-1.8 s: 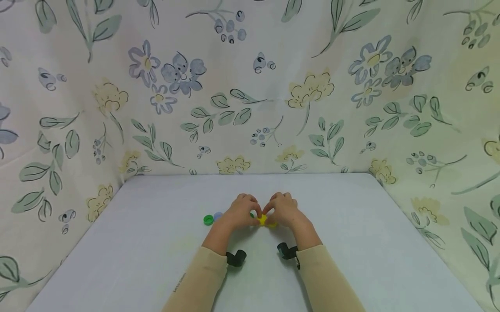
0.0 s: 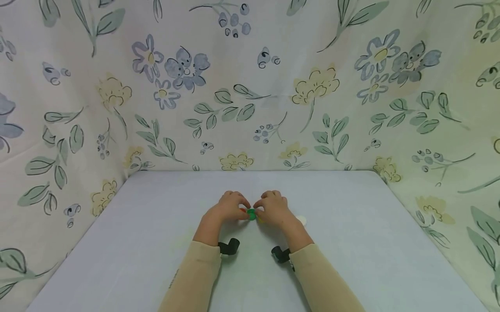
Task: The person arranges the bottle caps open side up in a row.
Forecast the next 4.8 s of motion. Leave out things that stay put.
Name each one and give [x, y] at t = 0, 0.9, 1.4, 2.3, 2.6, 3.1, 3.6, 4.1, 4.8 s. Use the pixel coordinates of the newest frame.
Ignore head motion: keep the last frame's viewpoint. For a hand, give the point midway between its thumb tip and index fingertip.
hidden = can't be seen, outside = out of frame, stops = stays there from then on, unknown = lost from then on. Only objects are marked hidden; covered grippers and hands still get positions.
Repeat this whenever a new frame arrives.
left hand: [249, 215] [250, 215] [250, 214] [250, 209] [249, 212] [250, 217] [249, 213] [245, 207] [235, 204]
right hand: [254, 210] [256, 211] [256, 211] [256, 209] [255, 211] [254, 216] [262, 204] [270, 201] [248, 204]

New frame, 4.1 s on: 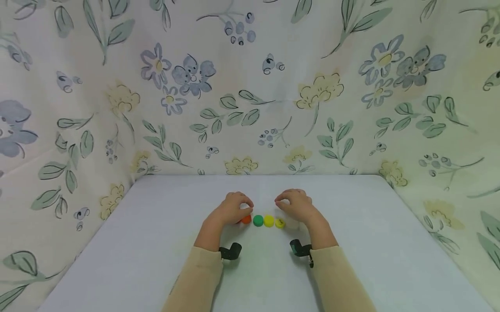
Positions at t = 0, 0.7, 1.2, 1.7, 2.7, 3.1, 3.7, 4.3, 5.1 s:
left hand: [250, 210] [240, 208] [245, 219] [245, 220] [241, 212] [242, 213] [242, 214] [242, 216] [244, 222]
right hand: [275, 205] [253, 208] [248, 215] [249, 215] [248, 212] [248, 213] [248, 213] [246, 215] [247, 220]

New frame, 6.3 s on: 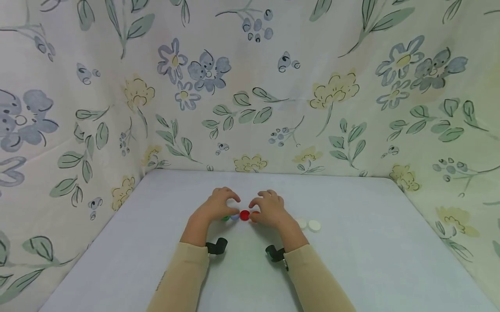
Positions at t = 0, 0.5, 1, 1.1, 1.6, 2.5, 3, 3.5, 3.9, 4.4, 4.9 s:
left hand: [238, 208] [240, 214] [243, 217] [243, 217] [243, 218] [243, 213] [244, 213] [243, 214] [243, 216] stops

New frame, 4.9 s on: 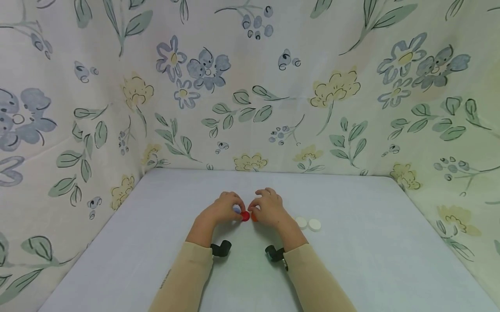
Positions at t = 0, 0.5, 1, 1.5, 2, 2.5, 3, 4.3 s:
left hand: [242, 218] [241, 215] [233, 209] [233, 213] [233, 214] stops
right hand: [250, 210] [251, 209] [246, 212] [239, 213] stops

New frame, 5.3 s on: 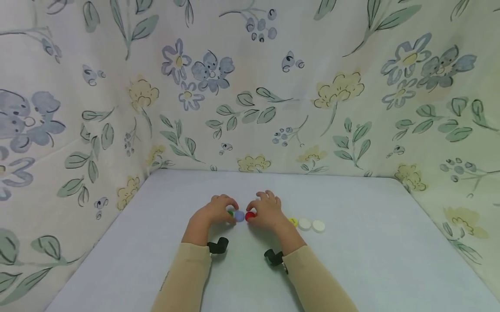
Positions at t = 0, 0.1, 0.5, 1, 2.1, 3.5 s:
left hand: [235, 218] [233, 217] [228, 217] [226, 218] [224, 213] unknown
right hand: [247, 216] [246, 216] [232, 208] [230, 213] [229, 212] unknown

